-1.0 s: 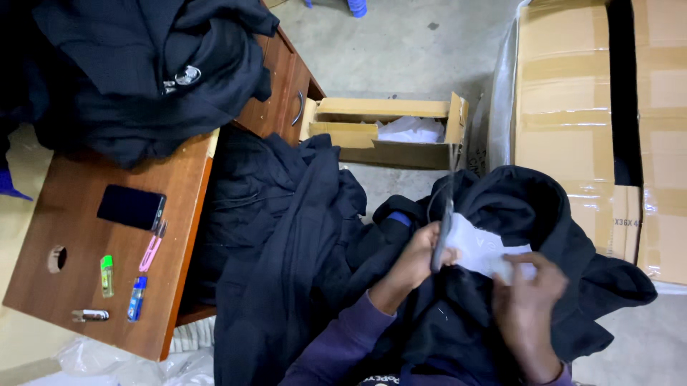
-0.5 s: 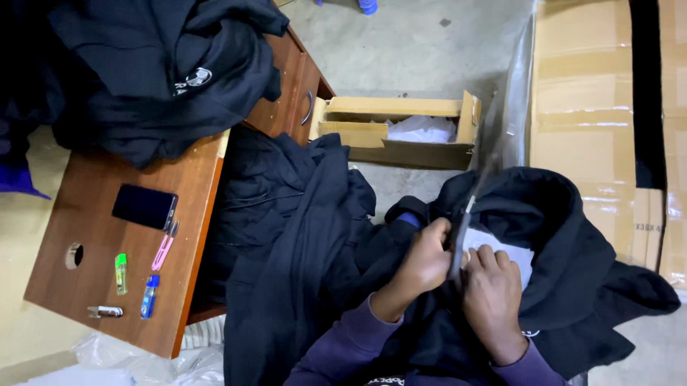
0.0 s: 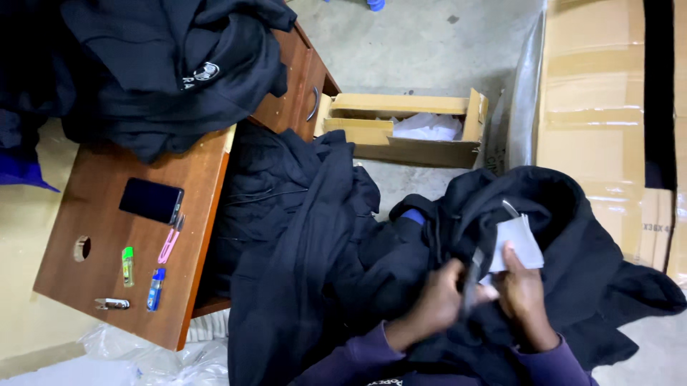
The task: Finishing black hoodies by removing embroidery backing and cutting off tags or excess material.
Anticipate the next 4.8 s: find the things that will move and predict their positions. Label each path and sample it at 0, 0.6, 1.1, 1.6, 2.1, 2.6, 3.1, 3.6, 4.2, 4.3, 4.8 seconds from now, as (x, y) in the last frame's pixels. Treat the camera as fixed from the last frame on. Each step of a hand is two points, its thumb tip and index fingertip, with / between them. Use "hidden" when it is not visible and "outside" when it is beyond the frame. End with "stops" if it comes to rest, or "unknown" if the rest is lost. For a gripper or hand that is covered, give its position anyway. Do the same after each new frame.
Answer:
black-handled scissors: (476, 268) (414, 317) (426, 279) (437, 265) (447, 263) (440, 247) (434, 252) (443, 273) (414, 208) (406, 206) (451, 315)
black hoodie with white logo: (531, 263) (529, 265) (528, 259) (529, 258) (524, 268) (520, 267) (524, 278) (515, 273) (506, 272) (502, 275) (490, 267)
white embroidery backing piece: (515, 244) (499, 260) (481, 268) (477, 267) (490, 260) (472, 248) (485, 256) (493, 208) (492, 279) (478, 254) (506, 230)
left hand: (490, 289)/(473, 282) (385, 355)/(372, 358) (399, 308)/(382, 305) (415, 285)/(400, 290) (443, 306)/(436, 296) (477, 286)/(469, 296) (465, 288)/(465, 287) (486, 311)/(472, 292) (404, 254)/(405, 246) (404, 238)/(393, 233) (442, 355)/(429, 352)
right hand: (501, 261)/(503, 242) (496, 258)/(490, 255) (462, 271)/(461, 283) (456, 274)/(456, 278) (511, 259)/(513, 254) (486, 262)/(487, 248) (511, 260)/(489, 240) (495, 199)/(502, 231) (497, 311)/(490, 300) (487, 280)/(475, 278) (519, 222)/(495, 211)

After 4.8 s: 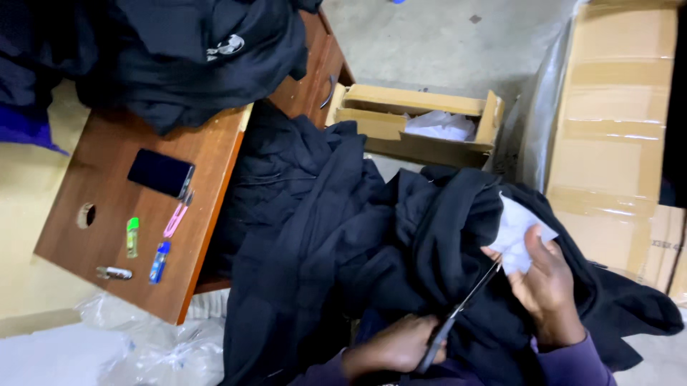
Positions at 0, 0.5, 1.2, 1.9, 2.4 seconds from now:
black-handled scissors: (455, 313) (457, 295) (471, 273) (483, 240) (467, 239)
black hoodie with white logo: (499, 268) (510, 269) (505, 265) (513, 267) (508, 251)
white embroidery backing piece: (520, 233) (513, 246) (502, 261) (495, 266) (488, 256)
left hand: (443, 352)/(430, 348) (449, 336)/(434, 321) (464, 316)/(449, 312) (490, 276)/(474, 244) (475, 254)/(474, 236)
right hand: (535, 225)/(510, 213) (525, 241)/(499, 244) (507, 260)/(477, 253) (496, 263)/(481, 249) (537, 275)/(522, 244)

